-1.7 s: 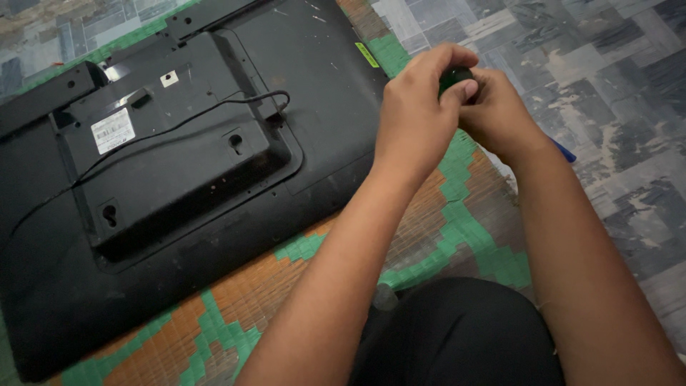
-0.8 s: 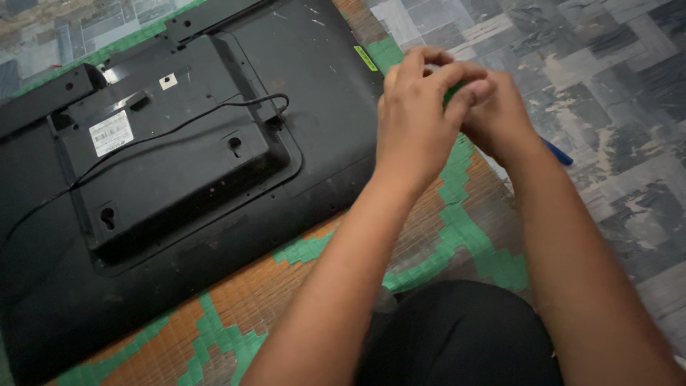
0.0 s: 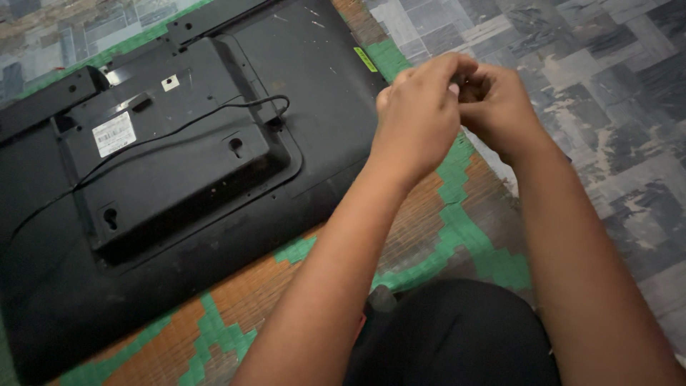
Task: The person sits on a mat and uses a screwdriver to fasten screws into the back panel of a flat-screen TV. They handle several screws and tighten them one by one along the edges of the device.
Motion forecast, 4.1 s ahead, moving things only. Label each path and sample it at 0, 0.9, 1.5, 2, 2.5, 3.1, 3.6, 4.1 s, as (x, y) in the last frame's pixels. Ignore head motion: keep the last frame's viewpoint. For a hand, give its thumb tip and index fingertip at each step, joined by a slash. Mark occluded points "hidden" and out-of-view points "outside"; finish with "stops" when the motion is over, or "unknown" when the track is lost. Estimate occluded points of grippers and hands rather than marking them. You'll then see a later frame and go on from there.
green-handled screwdriver: (459, 81) (453, 82) (453, 72) (453, 72) (462, 77) (444, 69) (451, 76) (462, 65)
left hand: (456, 83)/(469, 66) (472, 81)/(472, 60) (448, 75)/(469, 46) (457, 80)/(464, 42) (473, 79)/(477, 64) (445, 73)/(461, 37) (462, 78)/(468, 50) (460, 68)/(471, 51)
right hand: (444, 104)/(441, 80) (443, 105)/(440, 72) (447, 106)/(449, 94) (440, 105)/(450, 91) (445, 94)/(448, 83) (438, 102)/(440, 91) (437, 105)/(445, 70) (449, 99)/(456, 91)

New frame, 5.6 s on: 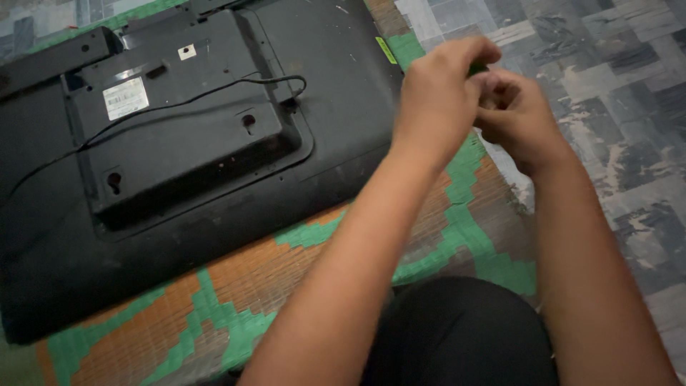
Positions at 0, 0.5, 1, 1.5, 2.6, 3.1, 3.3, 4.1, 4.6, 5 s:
green-handled screwdriver: (476, 71) (480, 74) (484, 76) hidden (318, 113) (144, 191) (106, 220) (153, 294) (163, 278) (164, 278)
left hand: (486, 74)/(490, 49) (487, 72)/(500, 56) (493, 79)/(499, 58) (492, 90)/(521, 67) (334, 122)/(328, 82) (163, 193)/(150, 170) (103, 204)/(101, 188) (221, 257)/(182, 203) (225, 253)/(192, 204) (208, 241)/(188, 200)
right hand: (461, 108)/(473, 99) (463, 104)/(469, 95) (470, 106)/(480, 102) (464, 98)/(480, 95) (333, 124)/(334, 95) (194, 196)/(190, 165) (207, 222)/(206, 187) (265, 243)/(244, 180) (287, 237)/(255, 179) (306, 231)/(267, 173)

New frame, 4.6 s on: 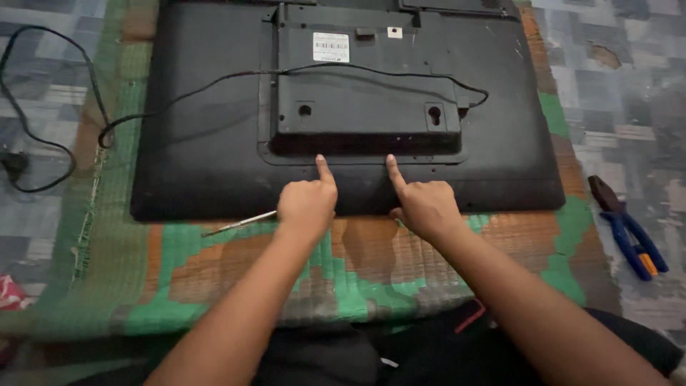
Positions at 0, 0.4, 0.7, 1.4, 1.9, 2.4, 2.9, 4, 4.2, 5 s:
green-handled screwdriver: (268, 216) (270, 216) (292, 215) (298, 214) (301, 212) (321, 210) (323, 210) (327, 212) (330, 214) (337, 218)
left hand: (329, 212)/(318, 158) (320, 197)/(318, 154) (346, 199)/(356, 157) (346, 194)/(356, 155) (350, 191)/(358, 154) (373, 206)/(386, 157) (373, 196)/(381, 156) (380, 191)/(381, 158) (383, 195)/(384, 160) (385, 205)/(386, 164)
right hand: (394, 217)/(391, 156) (415, 218)/(403, 154) (424, 219)/(434, 156) (424, 208)/(431, 156) (431, 205)/(446, 157) (428, 203)/(448, 153) (429, 198)/(459, 157) (456, 166)/(466, 165) (460, 161)/(467, 168) (456, 168)/(467, 174)

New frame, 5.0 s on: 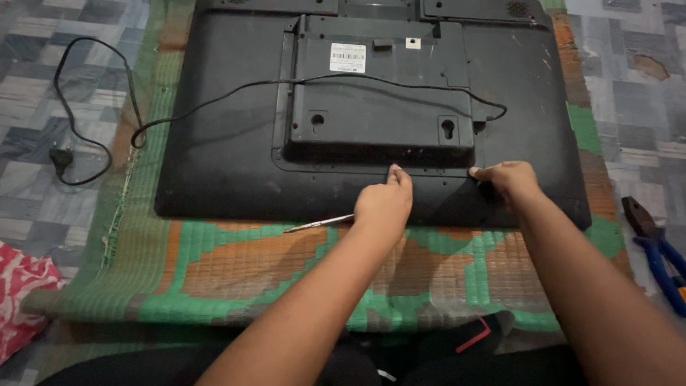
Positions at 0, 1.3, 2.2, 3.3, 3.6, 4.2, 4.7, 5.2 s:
black flat-screen TV: (375, 102) (375, 102) (350, 99) (385, 107) (410, 114) (426, 116) (441, 114) (443, 115)
green-handled screwdriver: (343, 219) (268, 232) hidden hidden (136, 327) (177, 246) (157, 285) (153, 289)
left hand: (392, 207)/(395, 166) (325, 210)/(333, 172) (219, 183)/(191, 169) (242, 201)/(210, 207) (263, 237)/(234, 237) (265, 192)/(226, 198) (270, 205)/(238, 213) (255, 211)/(237, 206)
right hand: (472, 171)/(485, 178) (468, 171)/(478, 172) (286, 188)/(284, 163) (273, 219)/(293, 164) (299, 236)/(314, 184) (301, 206)/(316, 153) (311, 218)/(323, 160) (299, 169)/(289, 186)

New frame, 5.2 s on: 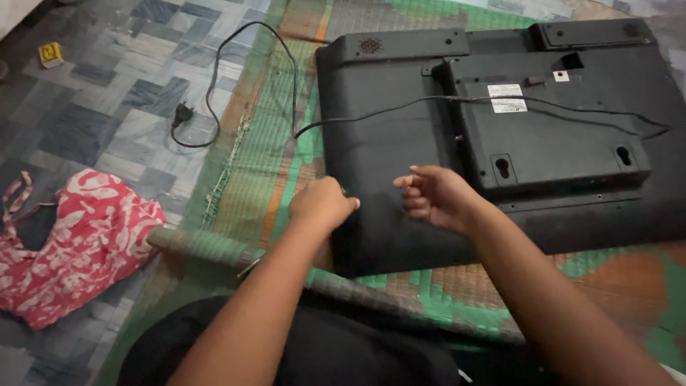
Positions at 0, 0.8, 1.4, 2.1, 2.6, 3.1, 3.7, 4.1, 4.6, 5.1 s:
black flat-screen TV: (542, 140) (389, 118) stops
green-handled screwdriver: (255, 264) (329, 149) (315, 128) (291, 116) (276, 180) (303, 192) stops
bunch of small black screws: hidden (362, 155) (330, 128) hidden hidden hidden hidden hidden hidden hidden
left hand: (359, 204)/(336, 196) (347, 156)/(340, 144) (322, 125)/(324, 117) (301, 101)/(295, 102) (322, 123)/(313, 100) (362, 156)/(329, 111) (361, 155)/(334, 115) stops
right hand: (408, 171)/(390, 185) (390, 136)/(342, 133) (343, 104)/(307, 109) (317, 104)/(314, 111) (332, 51)/(335, 56) (341, 52)/(346, 48) (345, 70)/(345, 62) stops

